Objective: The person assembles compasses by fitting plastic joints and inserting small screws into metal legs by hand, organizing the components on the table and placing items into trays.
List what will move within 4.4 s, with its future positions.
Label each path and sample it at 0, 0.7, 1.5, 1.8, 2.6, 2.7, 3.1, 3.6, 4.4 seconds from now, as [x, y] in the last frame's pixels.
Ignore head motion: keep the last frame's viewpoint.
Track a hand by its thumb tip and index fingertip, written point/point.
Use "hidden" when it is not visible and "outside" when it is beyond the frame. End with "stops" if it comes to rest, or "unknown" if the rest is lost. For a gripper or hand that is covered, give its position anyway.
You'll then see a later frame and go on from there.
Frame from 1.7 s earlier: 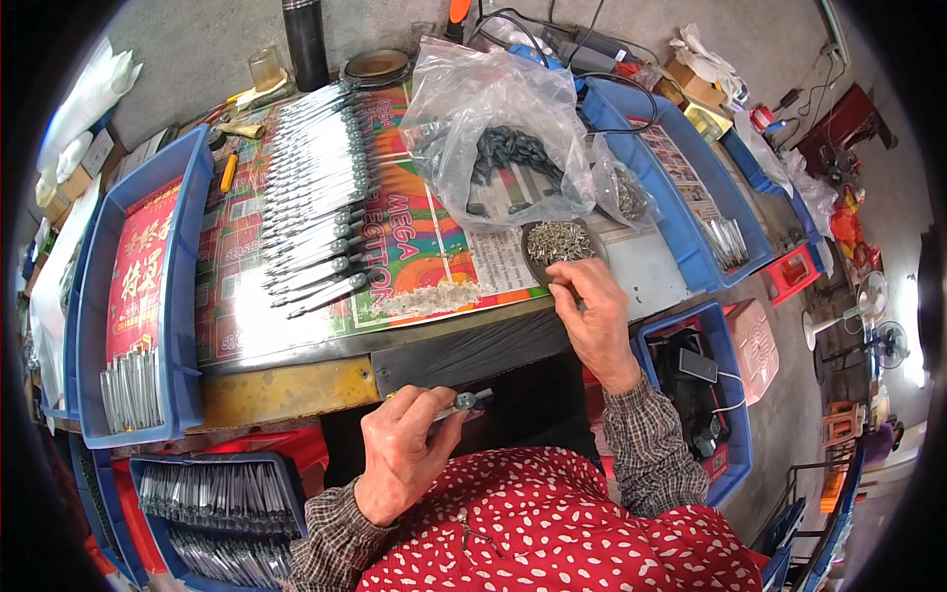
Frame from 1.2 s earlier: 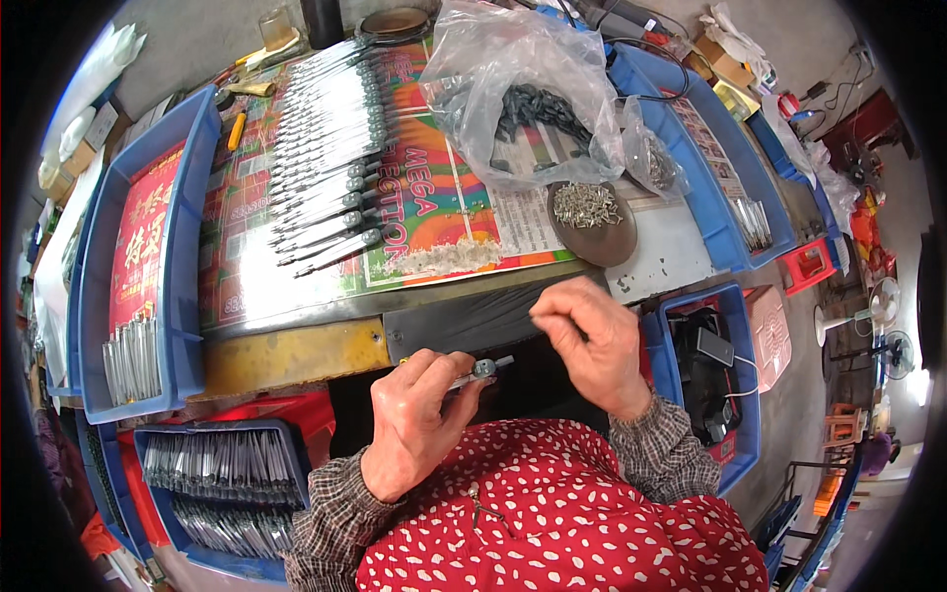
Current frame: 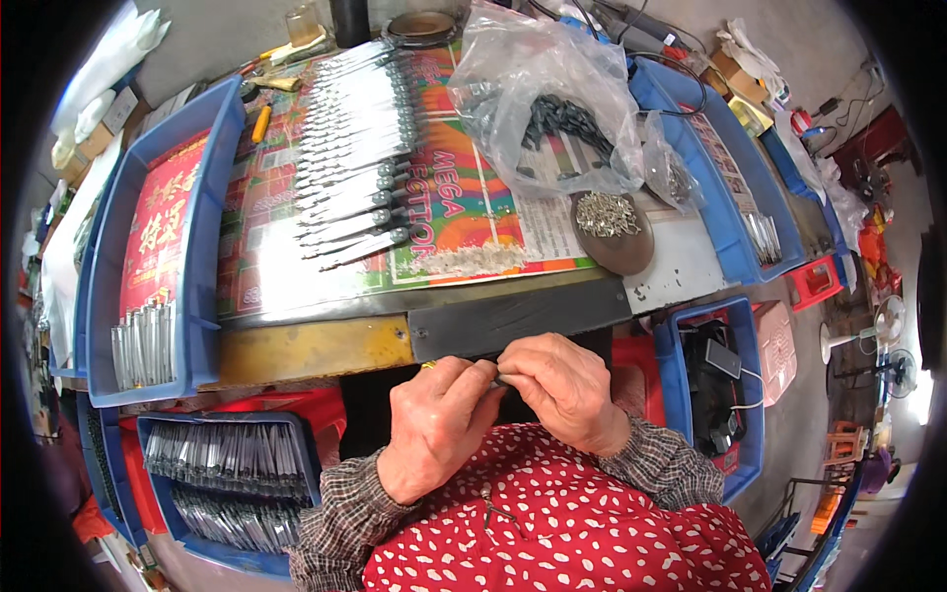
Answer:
metal compass with dark plastic head: [494, 382] [493, 379] [493, 375] [489, 378] [485, 369] [487, 371] [488, 374] [483, 374] [478, 357]
right hand: [507, 377]/[511, 362] [502, 376]/[507, 363] [496, 366]/[497, 356] [495, 365]/[495, 377] [507, 350]/[502, 357] [508, 352]/[502, 355] [501, 355]/[501, 358] [502, 355]/[503, 359] [510, 352]/[514, 324]

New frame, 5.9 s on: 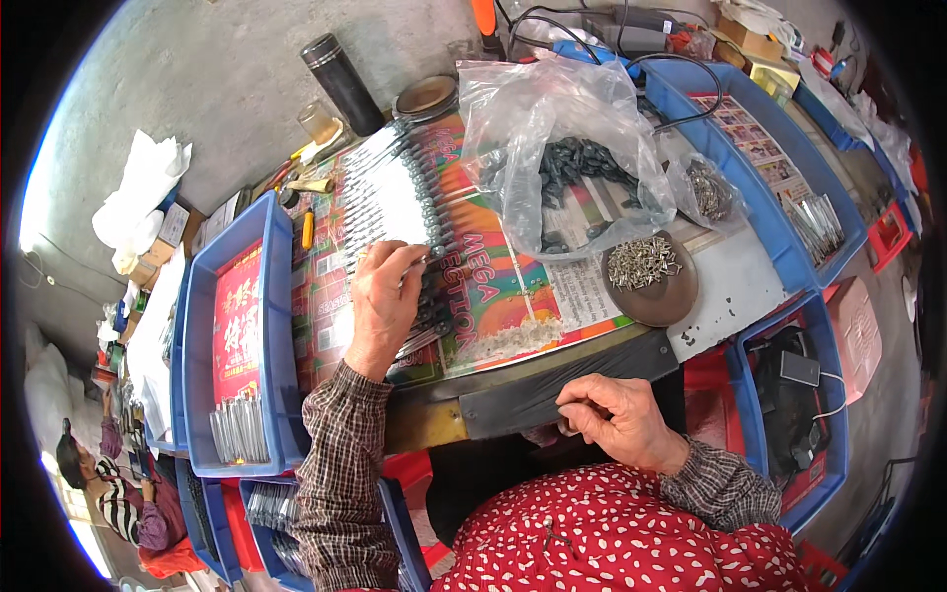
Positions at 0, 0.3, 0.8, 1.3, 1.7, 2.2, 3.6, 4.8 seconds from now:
left hand: [415, 269]/[419, 251] [386, 328]/[388, 312] [259, 391]/[256, 378] [272, 393]/[273, 383] [246, 400]/[246, 388] [238, 392]/[238, 389] [245, 402]/[243, 395] [326, 417]/[323, 407]
right hand: [563, 416]/[563, 402] [567, 407]/[564, 398] [583, 395]/[578, 388] [578, 398]/[576, 394] [612, 370]/[615, 362] [747, 249]/[750, 245] [793, 212]/[783, 201] [812, 213]/[809, 207]

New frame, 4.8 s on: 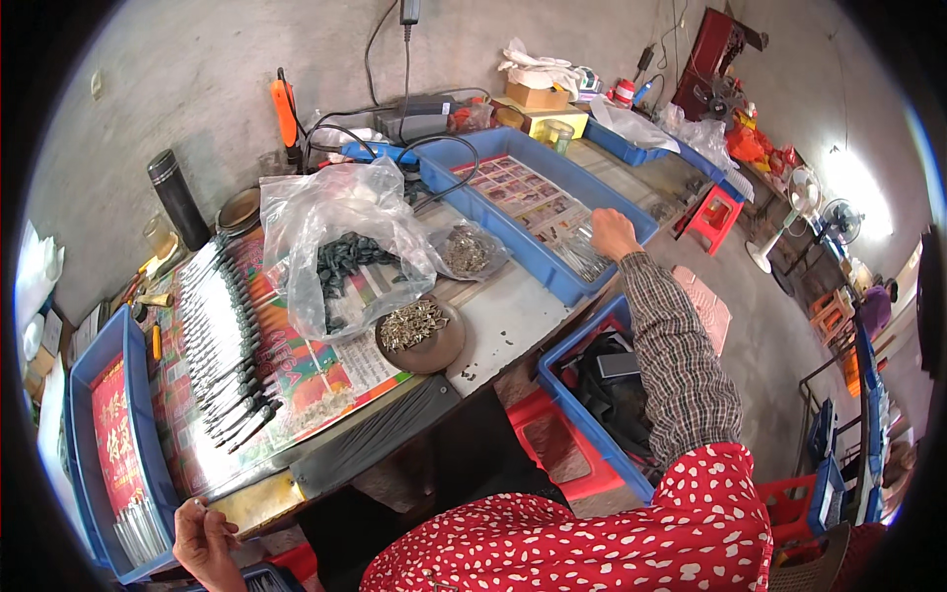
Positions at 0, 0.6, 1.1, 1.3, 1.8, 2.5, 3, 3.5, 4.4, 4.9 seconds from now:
silver metal compass leg: [198, 506] [277, 508] [369, 498] [368, 494] [373, 493] [373, 492] [385, 491] [369, 473] [352, 475] [351, 478]
silver metal compass leg: hidden [520, 289] [388, 483] [377, 487] [380, 490] [378, 490] [390, 492] [373, 474] [356, 476] [354, 480]
left hand: [201, 508]/[197, 500] [294, 502]/[292, 492] [365, 494]/[364, 484] [366, 492]/[367, 481] [370, 494]/[370, 480] [369, 490]/[371, 483] [394, 503]/[391, 490] [377, 477]/[363, 464] [359, 482]/[346, 468] [358, 484]/[345, 472]
right hand: [600, 232]/[596, 228] [515, 315]/[523, 311] [392, 501]/[359, 462] [381, 505]/[348, 462] [386, 501]/[352, 462] [386, 503]/[351, 463] [388, 491]/[378, 481] [383, 454]/[377, 439] [365, 263]/[364, 257] [371, 322]/[360, 313]

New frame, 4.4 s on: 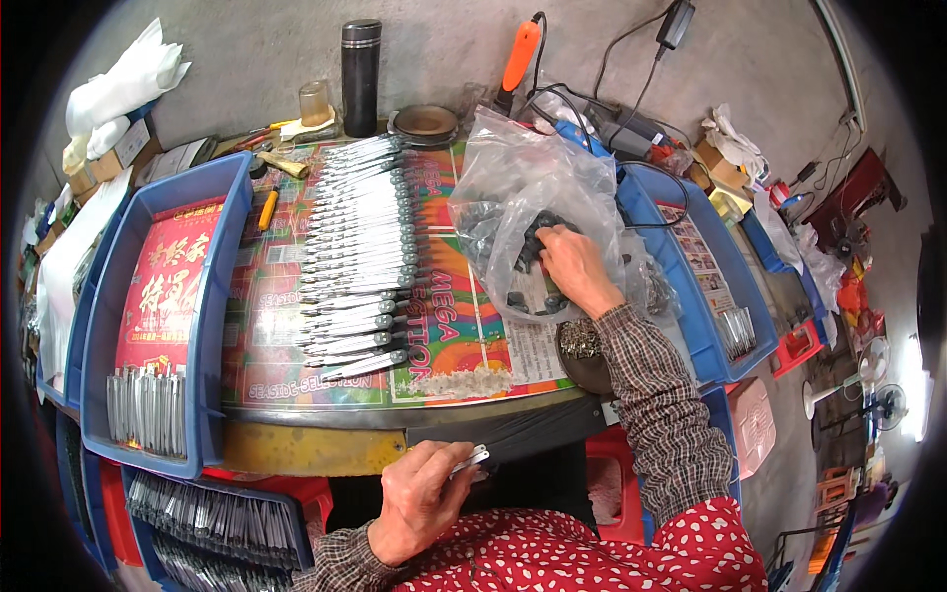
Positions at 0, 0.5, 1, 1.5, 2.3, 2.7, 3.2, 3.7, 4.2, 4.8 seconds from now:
silver metal compass leg: [469, 459] [466, 462] [483, 482] [484, 491] [483, 501] [481, 499] [474, 487] [458, 474] [459, 472] [465, 479]
silver metal compass leg: [472, 462] [469, 465] [486, 485] [487, 493] [484, 503] [482, 501] [475, 489] [459, 477] [460, 474] [466, 482]
dark plastic compass joint: hidden [553, 306] [519, 459] [513, 476] [500, 492] [496, 490] [492, 479] [477, 465] [476, 463] [484, 468]
left hand: [469, 467]/[470, 451] [467, 469]/[465, 454] [482, 490]/[484, 473] [480, 497]/[489, 480] [486, 503]/[489, 487] [483, 500]/[485, 484] [478, 487]/[481, 475] [463, 478]/[465, 460] stops
right hand: [543, 247]/[543, 241] [565, 320]/[555, 304] [532, 453]/[516, 443] [525, 465]/[509, 461] [508, 491]/[495, 480] [505, 488]/[492, 476] [531, 464]/[528, 445] [607, 368]/[615, 348] [589, 380]/[604, 351] [584, 390]/[599, 364]

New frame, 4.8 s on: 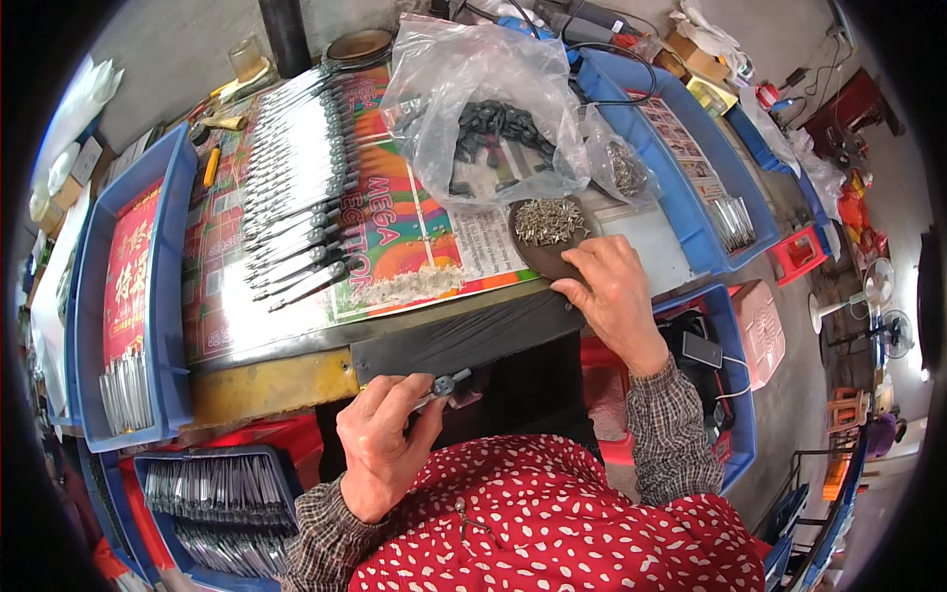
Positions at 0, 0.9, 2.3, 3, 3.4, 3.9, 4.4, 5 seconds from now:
silver metal compass leg: [425, 400] [430, 409] hidden [444, 398] [441, 401] [442, 402] [441, 411] [443, 414]
silver metal compass leg: [426, 403] [431, 412] hidden [446, 401] [442, 404] [443, 404] [443, 414] [444, 416]
dark plastic compass joint: [444, 385] [451, 395] [452, 405] [460, 389] [454, 391] [457, 391] [462, 397] [456, 401]
left hand: [429, 399]/[424, 381] [439, 407]/[434, 389] [446, 419]/[443, 395] [445, 406]/[441, 385] [441, 408]/[438, 386] [443, 405]/[440, 386] [450, 412]/[445, 391] [449, 419]/[444, 396]
right hand: [556, 287]/[570, 255] [561, 283]/[570, 278] [463, 410]/[460, 393] [563, 274]/[579, 242] [553, 280]/[573, 252] [566, 285]/[571, 277] [493, 382]/[499, 375] [468, 406]/[470, 396]

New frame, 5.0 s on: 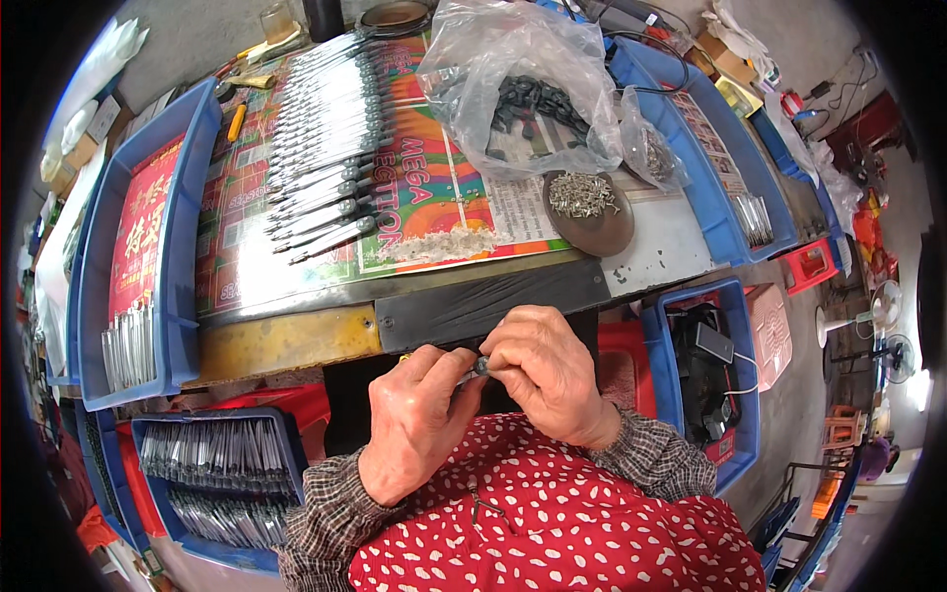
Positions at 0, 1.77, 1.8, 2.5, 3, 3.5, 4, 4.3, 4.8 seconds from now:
silver metal compass leg: [466, 377] [324, 250] [326, 248] hidden hidden hidden hidden hidden hidden
silver metal compass leg: [468, 380] [326, 253] [328, 251] hidden hidden hidden hidden hidden hidden
dark plastic compass joint: [482, 364] [361, 231] [363, 231] hidden hidden hidden hidden hidden hidden
left hand: [472, 384]/[470, 358] [324, 256]/[325, 233] [323, 254]/[326, 231] [336, 243]/[343, 221] [184, 283]/[184, 268] [159, 319]/[157, 301] [142, 317]/[142, 304] [135, 319]/[132, 312] [116, 295]/[119, 280]
right hand: [494, 371]/[499, 358] [500, 322]/[496, 307] [498, 322]/[496, 308] [502, 322]/[496, 310] [521, 318]/[514, 311] [522, 324]/[517, 318] [596, 279]/[592, 271] [709, 216]/[708, 213] [734, 206]/[728, 199]

